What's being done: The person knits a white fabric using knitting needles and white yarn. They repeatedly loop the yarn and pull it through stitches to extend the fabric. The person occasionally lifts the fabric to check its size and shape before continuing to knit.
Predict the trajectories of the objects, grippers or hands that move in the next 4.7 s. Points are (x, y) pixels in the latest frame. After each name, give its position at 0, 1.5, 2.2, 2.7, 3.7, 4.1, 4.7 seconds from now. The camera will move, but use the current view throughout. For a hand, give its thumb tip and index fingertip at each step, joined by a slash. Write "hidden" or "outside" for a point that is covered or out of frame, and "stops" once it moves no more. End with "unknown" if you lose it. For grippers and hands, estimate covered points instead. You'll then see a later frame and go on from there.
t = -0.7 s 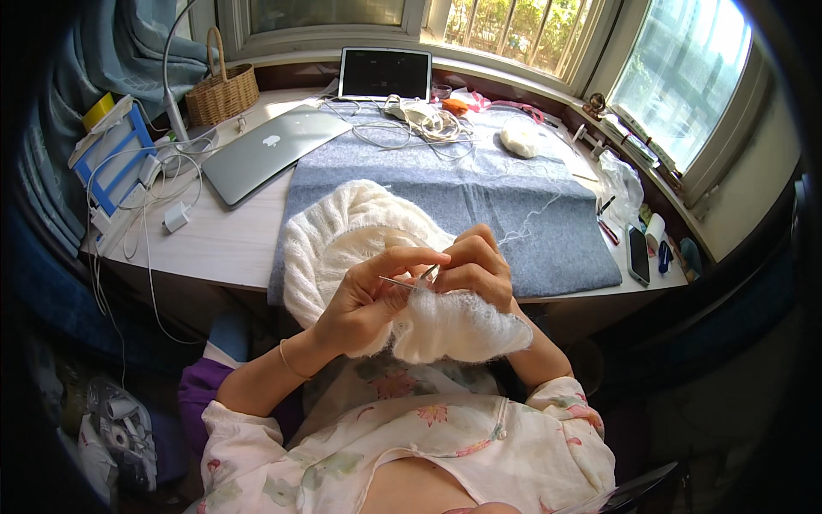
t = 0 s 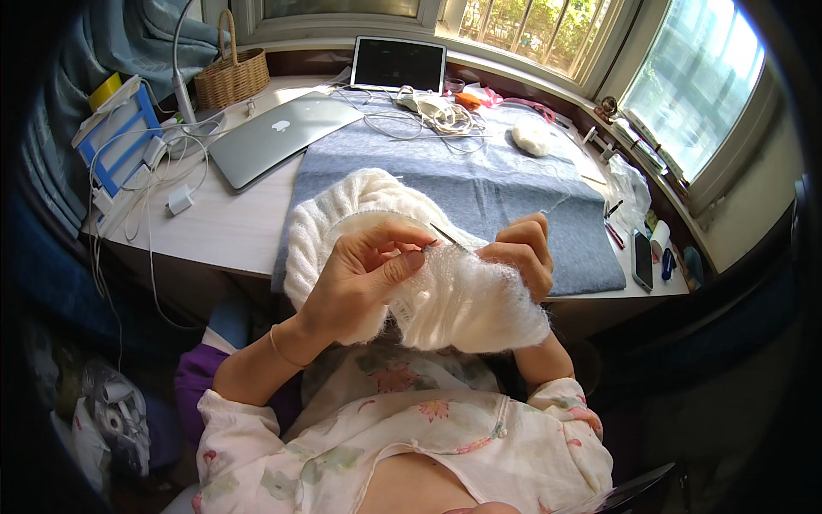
metal knitting needle: (408, 249) (419, 241) (433, 259) (436, 261) (429, 248) (442, 274) (431, 251)
metal knitting needle: (452, 240) (443, 257) (454, 267) (435, 253) (453, 255) (468, 276) (452, 263)
left hand: (420, 262)/(434, 246) (417, 257)/(426, 238) (429, 271)/(437, 261) (428, 273)/(444, 255) (417, 260)/(428, 245) (435, 285)/(445, 270) (423, 268)/(438, 250)
right hand: (465, 273)/(480, 251) (455, 291)/(469, 263) (438, 288)/(453, 229) (447, 283)/(456, 260) (459, 277)/(466, 257) (444, 302)/(454, 234) (461, 291)/(470, 260)

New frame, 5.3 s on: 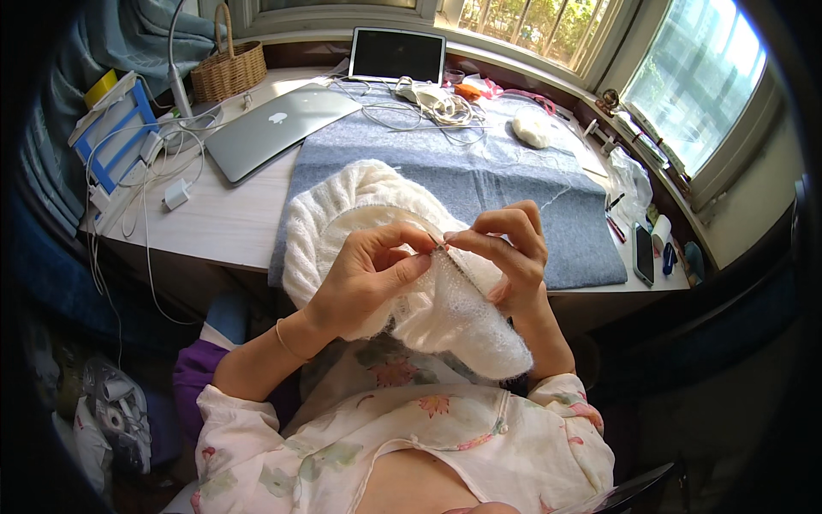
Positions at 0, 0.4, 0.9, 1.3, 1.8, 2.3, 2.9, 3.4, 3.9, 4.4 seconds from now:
white knitted fabric: (411, 270) (414, 267) (414, 265) (402, 265) (415, 267) (407, 265) (396, 263) (414, 268) (406, 266) (418, 266)
metal knitting needle: (435, 249) (423, 234) (426, 235) (437, 264) (421, 235) (433, 248) (445, 272) (428, 236) (445, 257) (416, 226)
metal knitting needle: (459, 266) (444, 240) (453, 252) (450, 260) (441, 251) (462, 239) (466, 278) (444, 254) (452, 258) (437, 243)
left hand: (425, 263)/(440, 251) (416, 249)/(425, 242) (420, 253)/(430, 237) (435, 278)/(450, 265) (411, 244)/(424, 239) (427, 264)/(442, 246) (441, 286)/(451, 276) (420, 252)/(432, 237) (435, 270)/(443, 261) (415, 245)/(420, 219)
right hand: (455, 278)/(453, 235) (458, 281)/(459, 243) (458, 279)/(478, 252) (450, 270)/(454, 229) (458, 287)/(459, 251) (464, 279)/(479, 246) (447, 301)/(438, 251) (462, 282)/(461, 256) (435, 281)/(442, 232) (451, 273)/(454, 243)

